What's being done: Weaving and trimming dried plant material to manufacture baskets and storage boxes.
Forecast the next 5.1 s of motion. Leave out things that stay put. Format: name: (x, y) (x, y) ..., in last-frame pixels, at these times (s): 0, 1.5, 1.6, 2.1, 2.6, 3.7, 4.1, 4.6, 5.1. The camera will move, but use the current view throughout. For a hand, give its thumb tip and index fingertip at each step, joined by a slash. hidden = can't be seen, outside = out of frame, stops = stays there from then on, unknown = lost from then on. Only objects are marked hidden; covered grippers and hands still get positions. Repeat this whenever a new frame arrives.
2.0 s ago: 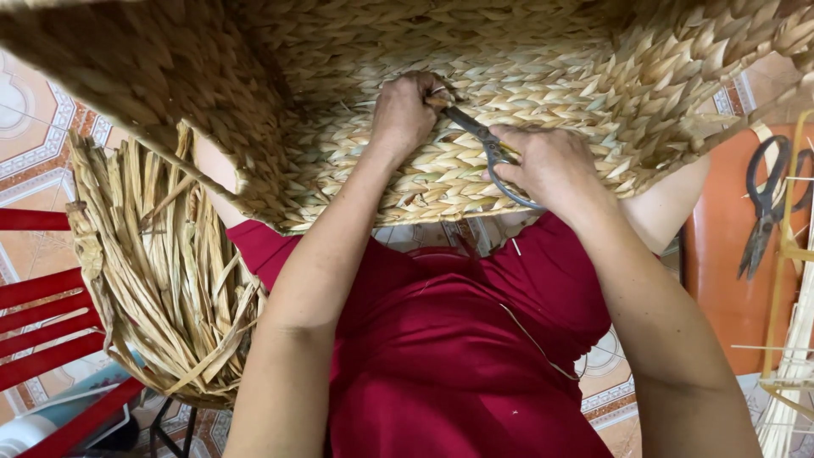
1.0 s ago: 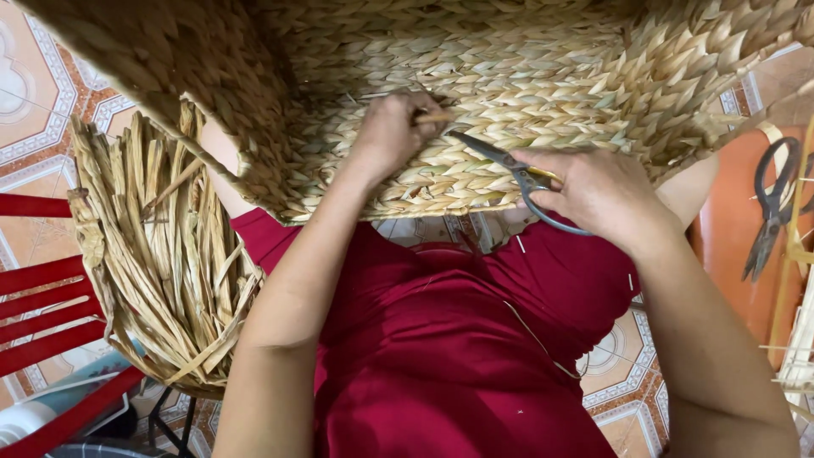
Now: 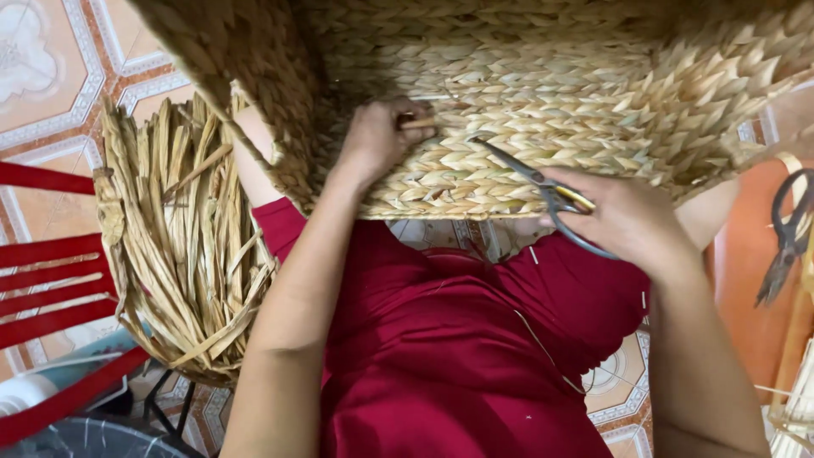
large woven basket: (471, 76) (478, 82) (479, 80) (484, 91) (480, 95) (461, 78) (429, 78) (433, 88) (435, 85)
scissors with yellow-marked handle: (549, 193) (426, 157) (427, 161) (443, 210) (450, 219) (615, 137) (680, 180) (680, 195) (635, 203)
left hand: (427, 125)/(425, 112) (362, 67)/(352, 50) (362, 98)/(354, 81) (350, 164)/(346, 141) (372, 155)/(369, 139) (380, 106)/(377, 102) (377, 97)/(375, 94) (458, 91)/(454, 81) (581, 126)/(584, 110)
right hand: (544, 222)/(544, 170) (429, 185)/(421, 150) (429, 187)/(424, 145) (470, 237)/(437, 190) (479, 253)/(443, 201) (633, 175)/(601, 135) (676, 229)/(670, 174) (665, 226)/(697, 181) (618, 236)/(657, 191)

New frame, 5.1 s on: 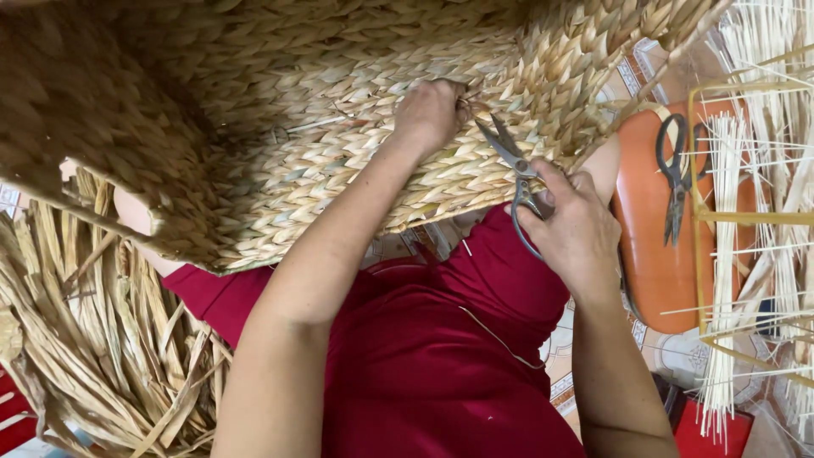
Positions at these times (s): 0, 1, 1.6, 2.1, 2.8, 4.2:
large woven basket: (318, 108) (326, 101) (338, 92) (334, 95) stops
scissors with yellow-marked handle: (521, 176) (513, 164) (504, 155) (503, 148) (495, 153) (492, 146)
left hand: (464, 115)/(464, 100) (485, 85)/(476, 77) (476, 81)/(474, 76) (470, 82)/(471, 80) (483, 75)/(468, 75) (223, 204)/(184, 164)
right hand: (517, 210)/(537, 160) (509, 204)/(532, 151) (496, 182)/(518, 140) (493, 173)/(521, 133) (490, 173)/(499, 140) (493, 179)/(505, 132)

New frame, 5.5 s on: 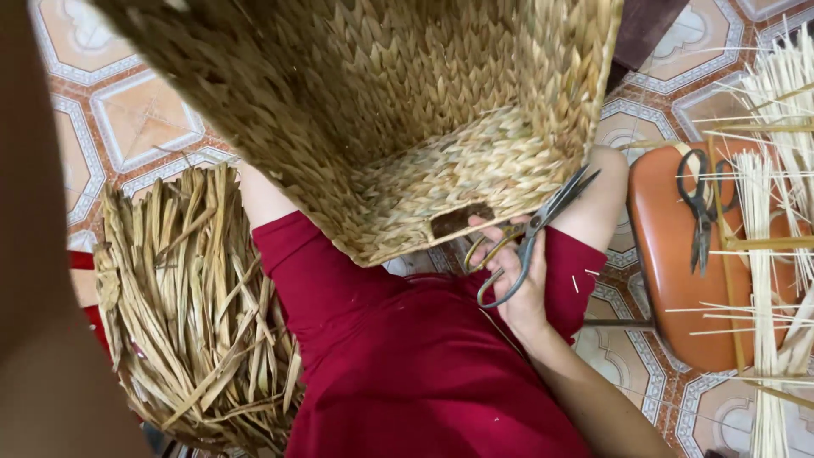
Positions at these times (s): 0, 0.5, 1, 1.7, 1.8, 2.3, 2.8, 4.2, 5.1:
large woven basket: (407, 108) (426, 114) (449, 165) (436, 126) (427, 125) (417, 127) (420, 125) (434, 129) (430, 136)
scissors with yellow-marked handle: (532, 232) (496, 247) (474, 237) (462, 211) (451, 196) (418, 185) (429, 208) (473, 190) (553, 230)
right hand: (504, 249)/(515, 222) (478, 267)/(496, 228) (480, 266)/(484, 221) (474, 241)/(473, 197) (458, 221)/(459, 179) (418, 205)/(419, 172) (436, 229)/(435, 191) (473, 213)/(482, 174) (550, 271)/(563, 220)

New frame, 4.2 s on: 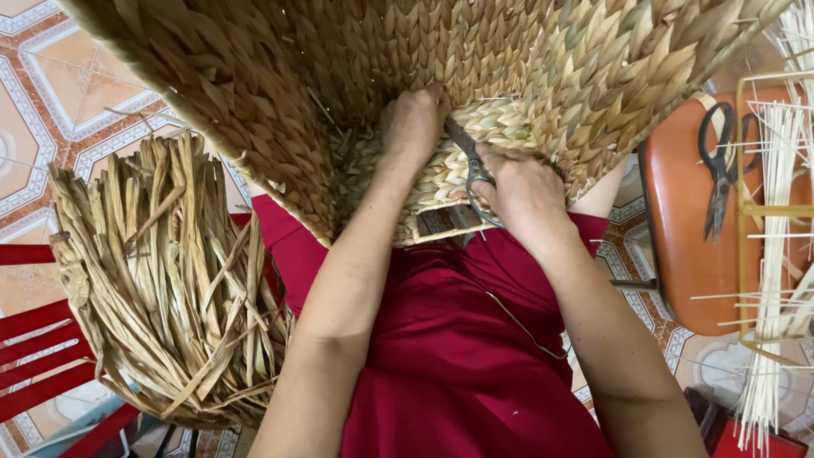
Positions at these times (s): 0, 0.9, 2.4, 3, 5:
large woven basket: (426, 89) (421, 97) (454, 72) (415, 82) outside
scissors with yellow-marked handle: (473, 163) (569, 211) (532, 175) (631, 228) (728, 218)
left hand: (446, 100)/(441, 99) (519, 128)/(515, 121) (499, 111)/(495, 103) (449, 251)/(464, 209) (254, 163)/(274, 173)
right hand: (473, 189)/(482, 145) (562, 257)/(578, 201) (548, 213)/(553, 171) (642, 248)/(666, 213) unknown

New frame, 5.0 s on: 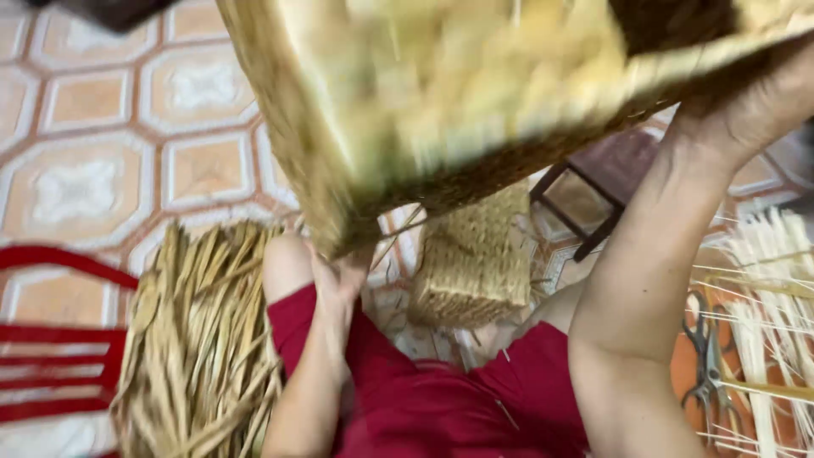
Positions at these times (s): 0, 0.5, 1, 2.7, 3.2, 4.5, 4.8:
large woven basket: (458, 95) (429, 158) (443, 228) (316, 110) (334, 168) (378, 165) (388, 161)
smaller woven basket: (473, 261) (473, 261) hidden (477, 164) (457, 177) (494, 172) (509, 159)
left hand: (330, 241)/(342, 252) (236, 203)/(270, 182) (249, 214)/(277, 199) (225, 49)/(223, 36) (359, 174)/(352, 168) (333, 161)/(294, 157) (367, 182)/(322, 189)
right hand: (812, 4)/outside (595, 112)/(574, 107) (546, 138)/(529, 135) (492, 194)/(501, 174) (497, 206)/(505, 187) (554, 198)/(543, 198) (561, 189)/(550, 185)

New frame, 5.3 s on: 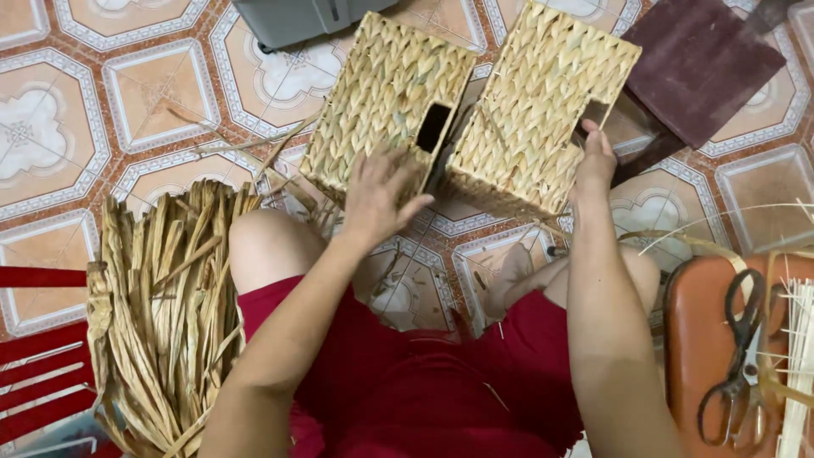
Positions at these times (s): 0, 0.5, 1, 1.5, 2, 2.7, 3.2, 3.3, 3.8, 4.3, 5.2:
large woven basket: (385, 114) (378, 113) (364, 108) (350, 114) (380, 86) (456, 3) (456, 4) (453, 12) (453, 12) (453, 12) (431, 29)
smaller woven basket: (541, 112) (531, 90) (538, 37) outside (574, 34) (577, 36) (570, 35) stops
small maroon stool: (693, 76) (693, 76) (693, 76) (693, 76) (693, 76) (693, 76) (693, 76) (693, 76) (717, 102) (697, 128) (536, 208)
left hand: (421, 192)/(408, 160) (429, 179)/(422, 152) (396, 128)/(389, 92) (392, 107)/(387, 101) (413, 63)/(414, 63) (544, 24)/outside (539, 18)/outside (533, 60)/(550, 31) (485, 165)/(485, 152) (458, 147)/(457, 134) (461, 77)/(448, 37)
right hand: (595, 135)/(581, 126) (585, 103)/(580, 89) (609, 30)/(603, 16) outside (627, 56)/(620, 52) (630, 48)/(623, 43) (650, 114)/(612, 129) (665, 127)/(637, 149) (684, 159)/(665, 159) (680, 176)/(660, 179) (544, 282)/(538, 283)

